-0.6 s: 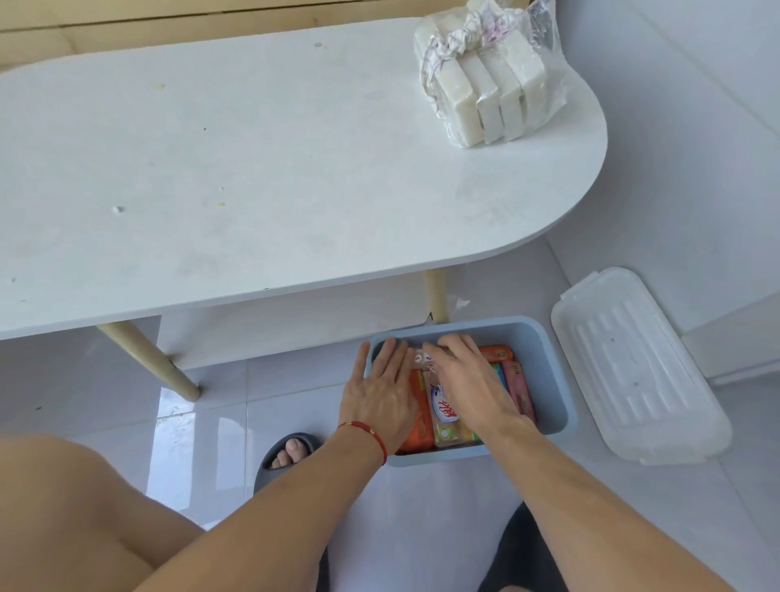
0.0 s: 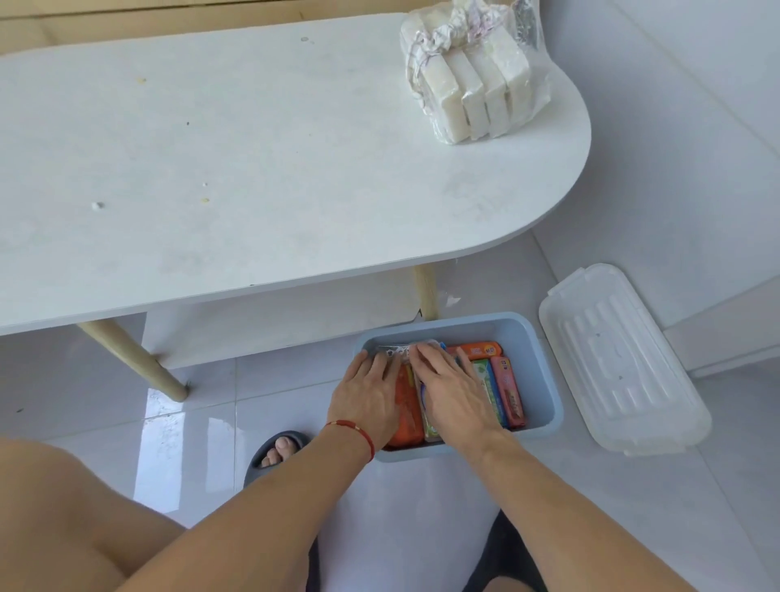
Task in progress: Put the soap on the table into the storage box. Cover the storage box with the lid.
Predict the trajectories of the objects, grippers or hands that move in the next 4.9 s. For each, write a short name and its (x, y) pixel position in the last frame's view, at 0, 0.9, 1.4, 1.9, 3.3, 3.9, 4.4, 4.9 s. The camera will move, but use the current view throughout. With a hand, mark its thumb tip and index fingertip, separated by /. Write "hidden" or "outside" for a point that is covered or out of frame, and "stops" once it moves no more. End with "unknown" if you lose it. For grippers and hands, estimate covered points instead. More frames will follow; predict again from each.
white soap bars in clear plastic wrap: (475, 73) (461, 63) (462, 70) (519, 177) (497, 416) stops
white plastic lid with gray handle: (623, 360) (623, 360) (623, 360) (623, 360) (623, 360) (647, 408) (625, 475) (441, 532)
blue plastic storage box: (458, 386) (458, 386) (458, 386) (458, 386) (443, 391) (453, 397) (447, 445) (442, 502)
left hand: (391, 390)/(398, 349) (362, 131)/(368, 103) (382, 156)/(387, 121) (494, 264)/(505, 258) (399, 399)/(402, 358) (372, 411)/(361, 387) (357, 439)/(349, 414) (349, 384)/(345, 389)
right hand: (433, 390)/(411, 345) (434, 104)/(452, 63) (440, 112)/(465, 48) (517, 263)/(543, 163) (530, 368)/(528, 366) (670, 440)/(669, 407) (666, 430)/(655, 429) (553, 488)/(539, 472)

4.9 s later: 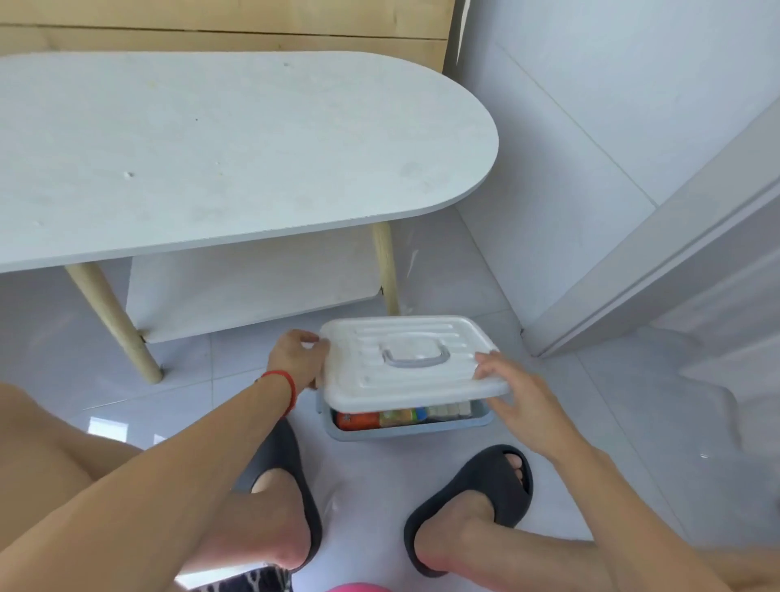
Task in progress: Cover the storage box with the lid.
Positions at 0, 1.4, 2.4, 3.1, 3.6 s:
white plastic lid with gray handle: (411, 360) (407, 370) (405, 376) (412, 349) (421, 330)
blue plastic storage box: (407, 422) (408, 435) (407, 436) (416, 406) (426, 383)
left hand: (327, 337)/(322, 345) (432, 405)/(442, 361) (342, 383)/(322, 393) (343, 364)/(338, 374) (339, 333)/(327, 329)
right hand: (489, 402)/(478, 385) (480, 367)/(481, 371) (491, 367)/(486, 377) (492, 348)/(495, 325) (502, 314)/(490, 300)

